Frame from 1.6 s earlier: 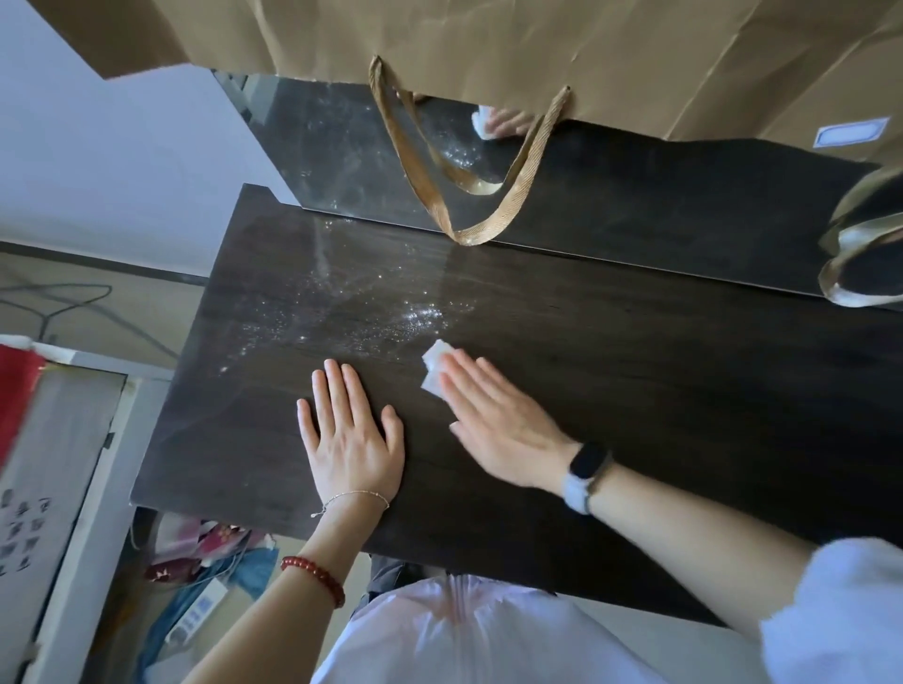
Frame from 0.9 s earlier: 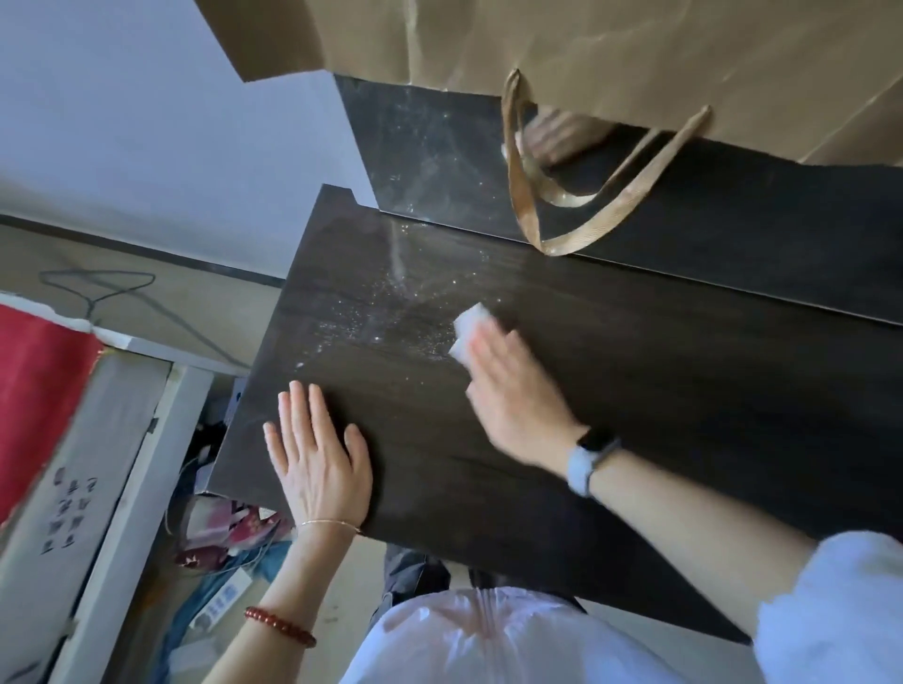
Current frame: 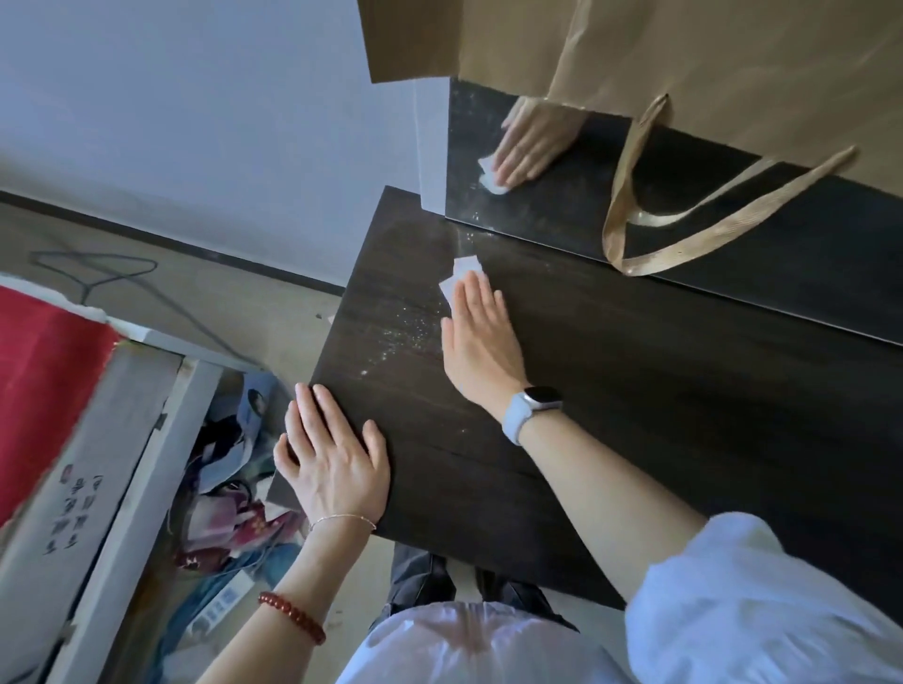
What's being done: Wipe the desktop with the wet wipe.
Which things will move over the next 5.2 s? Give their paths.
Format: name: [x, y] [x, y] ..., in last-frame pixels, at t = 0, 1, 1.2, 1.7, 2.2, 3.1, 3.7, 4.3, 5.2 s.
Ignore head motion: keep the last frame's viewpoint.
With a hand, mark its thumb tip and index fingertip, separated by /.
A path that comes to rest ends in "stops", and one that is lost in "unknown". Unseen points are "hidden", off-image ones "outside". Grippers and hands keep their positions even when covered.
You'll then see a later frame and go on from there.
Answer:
white wet wipe: [463, 279] [552, 257] [415, 225] [406, 236] [380, 206] [307, 413] [544, 290] [544, 268] [455, 397]
left hand: [368, 422]/[321, 394] [343, 358]/[315, 322] [341, 359]/[314, 323] [344, 357]/[316, 321] [341, 359]/[315, 322] [284, 391]/[297, 367] [314, 379]/[319, 361] stops
right hand: [451, 316]/[464, 275] [529, 277]/[560, 254] [400, 249]/[412, 219] [391, 272]/[409, 226] [368, 239]/[380, 205] [343, 448]/[313, 416] [523, 320]/[542, 286] [515, 289]/[548, 265] [467, 434]/[463, 391]

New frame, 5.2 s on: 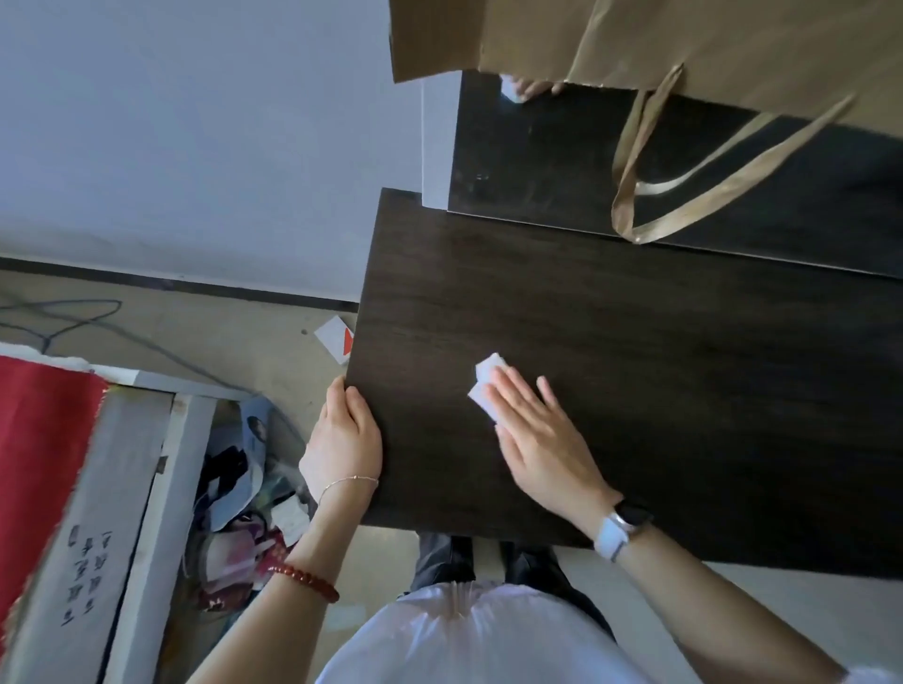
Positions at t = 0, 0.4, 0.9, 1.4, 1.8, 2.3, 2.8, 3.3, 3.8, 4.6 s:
white wet wipe: [488, 385] [436, 440] [352, 481] [340, 448] [373, 518] [386, 502] [377, 497] [650, 498] [488, 477] [338, 435]
left hand: [346, 388]/[342, 375] [347, 392]/[346, 376] [343, 429]/[349, 385] [321, 424]/[329, 397] [332, 441]/[343, 417] [356, 455]/[363, 438] [352, 456]/[352, 443] [369, 460]/[348, 409] [372, 461]/[340, 409] [283, 405]/[288, 381]
right hand: [508, 418]/[494, 378] [467, 483]/[442, 440] [374, 539]/[348, 488] [317, 517]/[328, 456] [414, 555]/[371, 524] [412, 481]/[404, 482] [398, 492]/[409, 449] [654, 527]/[660, 510] [481, 529]/[489, 477] [345, 487]/[341, 445]

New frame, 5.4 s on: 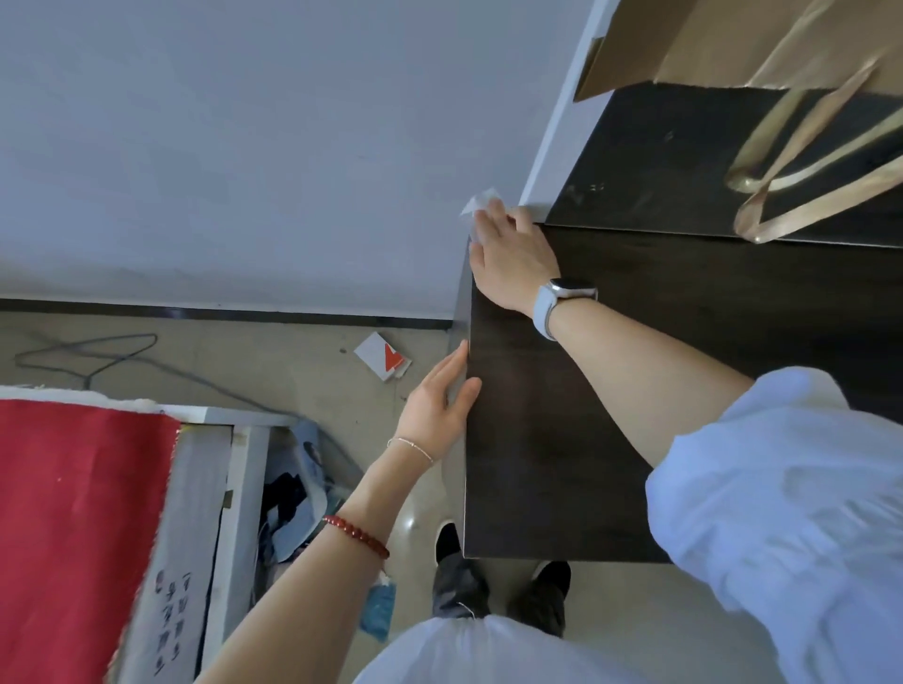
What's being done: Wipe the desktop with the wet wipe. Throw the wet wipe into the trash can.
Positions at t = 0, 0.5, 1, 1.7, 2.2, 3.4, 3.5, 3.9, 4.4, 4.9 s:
white wet wipe: [484, 210] [465, 510] [794, 522] outside outside outside outside outside outside hidden
left hand: [475, 376]/[464, 337] [429, 427]/[420, 389] [701, 514]/[693, 451] outside outside outside outside outside outside outside
right hand: [476, 239]/[479, 218] [490, 557]/[455, 519] [799, 573]/[775, 516] outside outside outside outside outside outside outside

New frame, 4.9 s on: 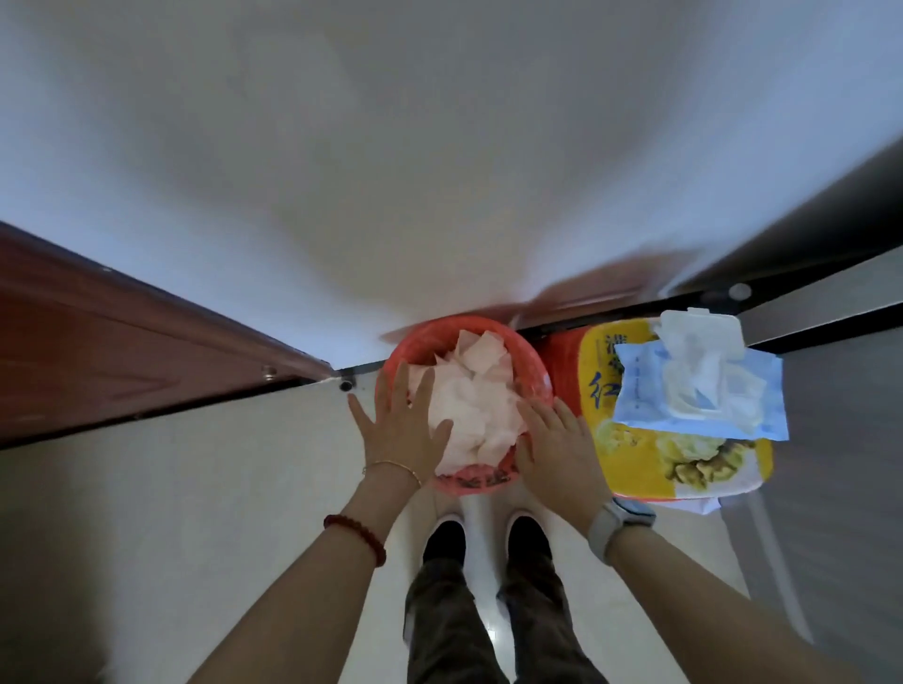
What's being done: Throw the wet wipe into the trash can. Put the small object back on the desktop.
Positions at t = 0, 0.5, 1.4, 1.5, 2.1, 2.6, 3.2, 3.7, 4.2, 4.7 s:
left hand: [448, 413]/[425, 362] outside unknown
right hand: [518, 433]/[517, 406] outside/[107, 517] unknown

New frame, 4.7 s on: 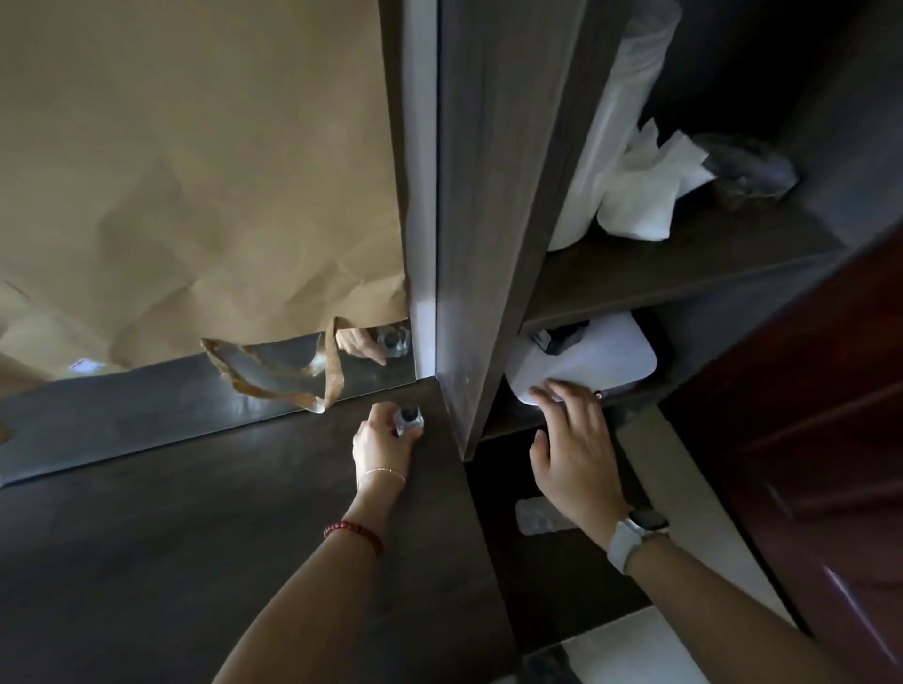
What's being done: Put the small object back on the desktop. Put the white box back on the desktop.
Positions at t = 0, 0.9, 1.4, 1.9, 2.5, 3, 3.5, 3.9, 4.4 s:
small clear square bottle: [408, 420] [418, 403] stops
dark ink bottle: [559, 337] [557, 327] [532, 502] [432, 499] [380, 405] stops
white-lidded box: [586, 361] [586, 361] [586, 361] [586, 361] [586, 361] [586, 361] [574, 349] [606, 402] [389, 587]
left hand: [421, 428]/[400, 415] [457, 447]/[443, 422] [539, 538]/[504, 452] [455, 528]/[416, 479] [386, 423]/[361, 389] [423, 433]/[399, 406] [577, 382]/[494, 368] [591, 449]/[519, 404] [349, 665]/[293, 607]
right hand: [545, 428]/[534, 391] [536, 340]/[578, 319] [539, 534]/[528, 451] [527, 466]/[505, 433] [546, 429]/[545, 376] [625, 395]/[629, 362] [610, 348]/[639, 332] [645, 413]/[658, 394] [436, 615]/[471, 568]

